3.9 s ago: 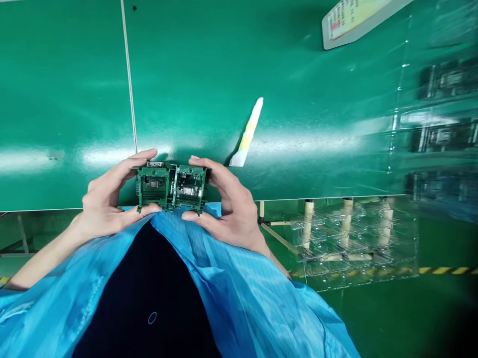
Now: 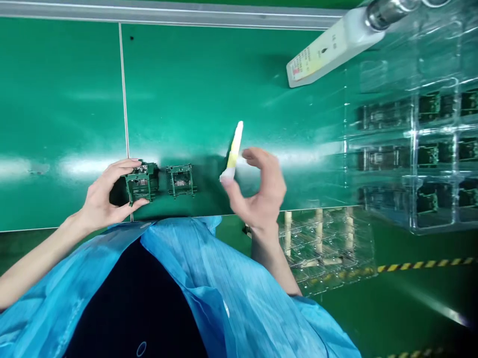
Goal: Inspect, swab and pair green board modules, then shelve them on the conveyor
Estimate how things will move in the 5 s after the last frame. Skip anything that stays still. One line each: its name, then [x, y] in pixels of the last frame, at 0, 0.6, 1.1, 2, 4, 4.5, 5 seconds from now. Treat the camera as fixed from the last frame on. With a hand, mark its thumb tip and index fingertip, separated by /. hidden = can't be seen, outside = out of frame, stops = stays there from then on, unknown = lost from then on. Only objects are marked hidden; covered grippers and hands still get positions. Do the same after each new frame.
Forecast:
green board module: [142, 183] [138, 185] [137, 200] [136, 216] hidden [98, 169] [99, 165]
white and yellow swab stick: [235, 150] [241, 149] [223, 223] [187, 216] [182, 228] [258, 189] [266, 200]
left hand: [147, 201]/[137, 171] [147, 209]/[133, 173] [149, 222]/[135, 187] [147, 243]/[133, 202] unknown
right hand: [213, 178]/[234, 144] [241, 159]/[242, 158] [231, 226]/[226, 216] [200, 216]/[190, 213] [202, 227]/[185, 230] [258, 193]/[259, 186] [267, 202]/[270, 194]

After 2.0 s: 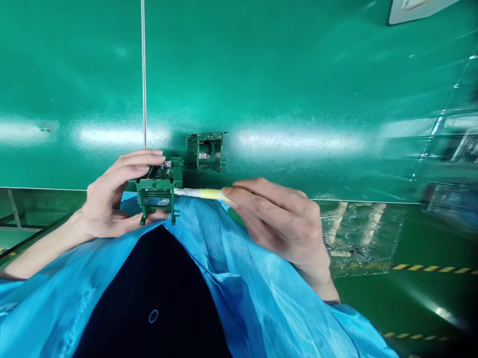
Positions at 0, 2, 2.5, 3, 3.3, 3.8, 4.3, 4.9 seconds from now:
green board module: [159, 189] hidden [113, 130] [114, 125] stops
green board module: [205, 151] [205, 151] [205, 151] [205, 151] [205, 152] [206, 176] [201, 186] [195, 190]
white and yellow swab stick: [213, 195] [209, 209] [316, 171] [322, 185] [275, 181] [244, 192] [231, 201] [250, 207]
right hand: [228, 197]/[219, 193] [231, 209]/[210, 210] [309, 177]/[323, 167] [317, 189]/[330, 179] [274, 183]/[269, 180] [257, 196]/[246, 193] [247, 207]/[233, 203] [271, 215]/[253, 207]

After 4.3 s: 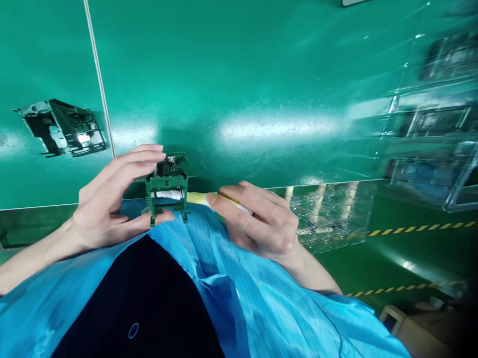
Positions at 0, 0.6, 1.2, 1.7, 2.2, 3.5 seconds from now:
green board module: [167, 187] [160, 192] [156, 199] [161, 208] [151, 200] [147, 205]
white and yellow swab stick: [200, 199] [221, 202] [214, 212] [188, 218] [266, 199] [210, 211]
left hand: [170, 219]/[163, 163] [162, 213]/[157, 170] [148, 218]/[151, 174] [151, 222]/[154, 182] [143, 220]/[142, 175] [144, 225]/[142, 178]
right hand: [222, 202]/[206, 199] [245, 206]/[227, 201] [236, 217]/[221, 213] [211, 225]/[195, 218] [273, 191]/[278, 189] [229, 211]/[220, 207]

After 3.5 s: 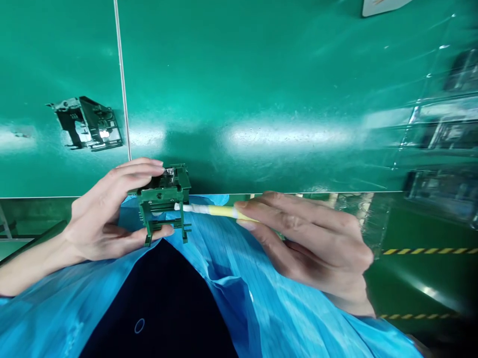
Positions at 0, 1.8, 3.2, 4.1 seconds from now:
green board module: [164, 200] [155, 205] [159, 188] [164, 122]
white and yellow swab stick: [223, 211] [268, 196] [264, 138] [263, 136]
left hand: [158, 220]/[162, 174] [158, 235]/[149, 170] [168, 223]/[152, 155] [85, 161]/[1, 110]
right hand: [241, 213]/[234, 207] [275, 193]/[284, 180] [275, 145]/[288, 123] [159, 144]/[163, 99]

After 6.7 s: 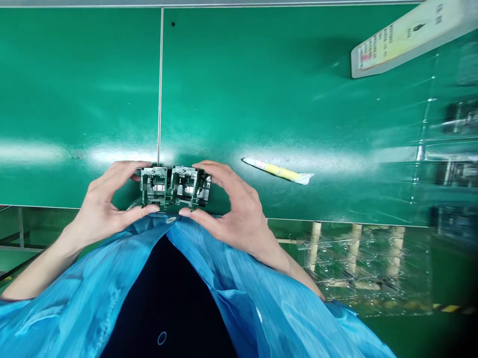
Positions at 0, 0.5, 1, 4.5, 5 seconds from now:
green board module: [155, 186] [159, 177] [162, 166] hidden outside
green board module: [191, 187] [210, 176] [263, 163] hidden outside
right hand: [183, 204]/[191, 169] [213, 210]/[205, 210] [256, 196]/[279, 198] unknown

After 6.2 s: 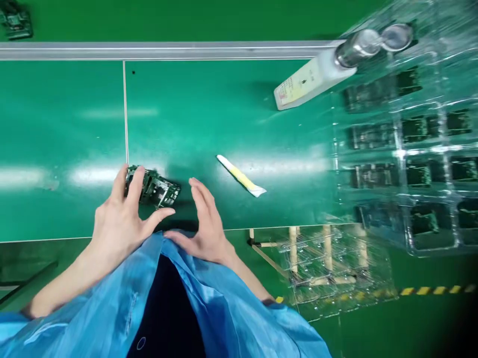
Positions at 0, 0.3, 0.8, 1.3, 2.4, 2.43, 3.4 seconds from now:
green board module: [142, 184] [143, 189] [143, 189] [146, 194] [146, 195] [146, 195] [139, 193]
green board module: [166, 192] [166, 194] [169, 201] [175, 199] [179, 228] [179, 228] [163, 206]
left hand: [173, 205]/[143, 166] [142, 213]/[123, 160] [142, 189]/[144, 176] [146, 187]/[153, 183] [175, 213]/[184, 204] [175, 214]/[184, 206] [144, 208]/[142, 176]
right hand: [165, 231]/[195, 182] [160, 210]/[178, 177] [163, 213]/[173, 191] [175, 207]/[175, 182] [158, 242]/[191, 210] [158, 242]/[191, 211] [149, 220]/[161, 187]

